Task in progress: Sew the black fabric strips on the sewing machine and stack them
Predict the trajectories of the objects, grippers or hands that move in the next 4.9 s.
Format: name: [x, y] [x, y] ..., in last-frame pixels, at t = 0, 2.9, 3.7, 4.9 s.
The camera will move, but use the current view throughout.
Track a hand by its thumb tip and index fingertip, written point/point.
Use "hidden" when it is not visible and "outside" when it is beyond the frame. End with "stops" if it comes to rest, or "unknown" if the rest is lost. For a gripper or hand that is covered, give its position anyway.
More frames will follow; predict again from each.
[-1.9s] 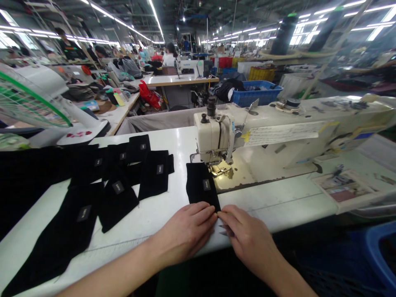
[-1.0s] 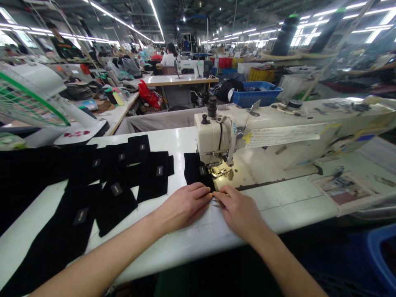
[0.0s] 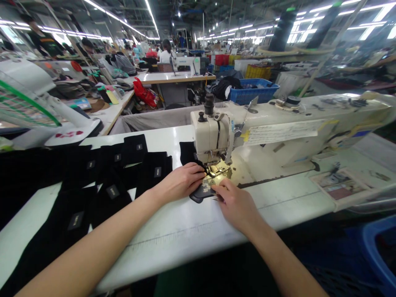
black labeled fabric strip: [190, 157] [146, 196] [144, 178] [128, 200]
left hand: [203, 180]/[207, 178] [132, 233]/[137, 232] [90, 178]/[100, 181] [122, 229]/[134, 217]
right hand: [220, 195]/[212, 189] [145, 172]/[152, 163] [158, 167]/[167, 172] [123, 158]/[119, 160]

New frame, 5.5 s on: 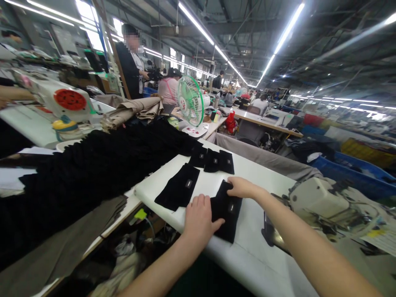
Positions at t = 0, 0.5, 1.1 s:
black labeled fabric strip: [226, 210] [216, 205] [192, 188]
left hand: [221, 219]/[211, 207] [224, 192]/[229, 189] [180, 194]/[177, 197]

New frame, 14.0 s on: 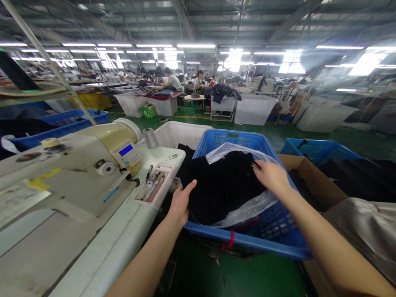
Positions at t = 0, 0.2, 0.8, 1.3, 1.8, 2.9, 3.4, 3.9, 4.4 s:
stack of black fabric strips: [204, 190] [204, 191] [203, 194] [208, 191] [186, 199] [48, 275] outside outside outside
small thread snips: [256, 166] [245, 169] [225, 190] [251, 170] [211, 217] [75, 280] outside outside outside
right hand: [255, 167]/[254, 166] [250, 168]/[247, 160] [227, 188]/[226, 178] [243, 168]/[242, 169] [200, 213]/[191, 212] [79, 268]/[55, 274] outside unknown

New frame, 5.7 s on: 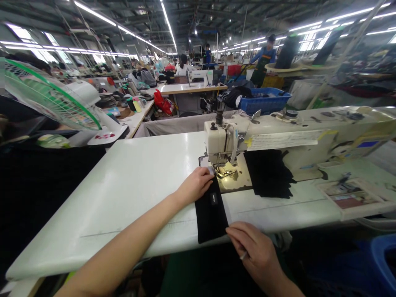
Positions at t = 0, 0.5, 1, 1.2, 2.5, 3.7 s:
black labeled fabric strip: [210, 211] [211, 207] [211, 207] [211, 207] [210, 190] [206, 167]
small thread snips: [244, 255] hidden hidden hidden [235, 237] [246, 191]
left hand: [212, 181]/[215, 180] [213, 177]/[217, 176] [212, 177]/[216, 175] [212, 178]/[216, 175] [218, 232]/[226, 221] [216, 195]/[221, 190]
right hand: [240, 238]/[225, 232] [236, 232]/[226, 227] [235, 231]/[226, 227] [235, 229]/[225, 227] [240, 231]/[225, 222] [243, 186]/[237, 181]

